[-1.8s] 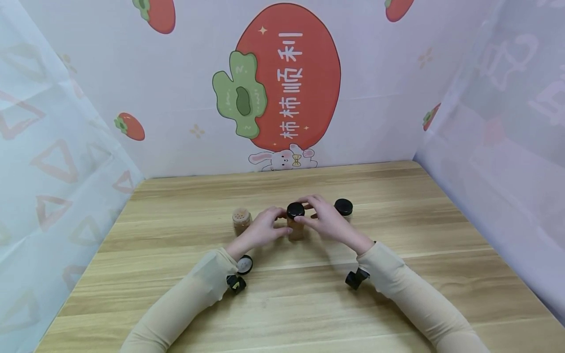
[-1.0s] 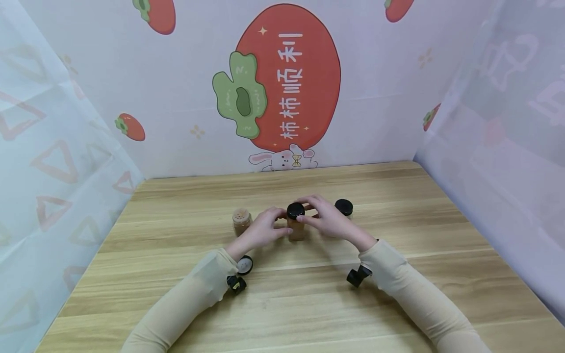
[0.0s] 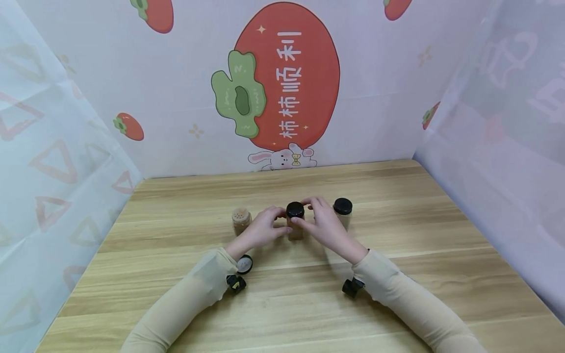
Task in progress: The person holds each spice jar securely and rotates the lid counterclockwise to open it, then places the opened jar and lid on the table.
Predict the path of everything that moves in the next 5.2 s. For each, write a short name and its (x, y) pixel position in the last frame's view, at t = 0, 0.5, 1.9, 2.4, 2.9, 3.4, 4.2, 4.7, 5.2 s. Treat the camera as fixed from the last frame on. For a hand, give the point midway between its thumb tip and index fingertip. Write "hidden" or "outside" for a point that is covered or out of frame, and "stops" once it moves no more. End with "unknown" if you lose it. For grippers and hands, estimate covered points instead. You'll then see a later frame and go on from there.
black spice jar lid: (295, 209) (295, 209) (295, 209) (294, 207) (296, 205) (300, 204) (304, 205) (307, 206) (309, 208)
right hand: (298, 211) (297, 210) (293, 210) (293, 209) (295, 206) (299, 205) (304, 205) (306, 208) (309, 210)

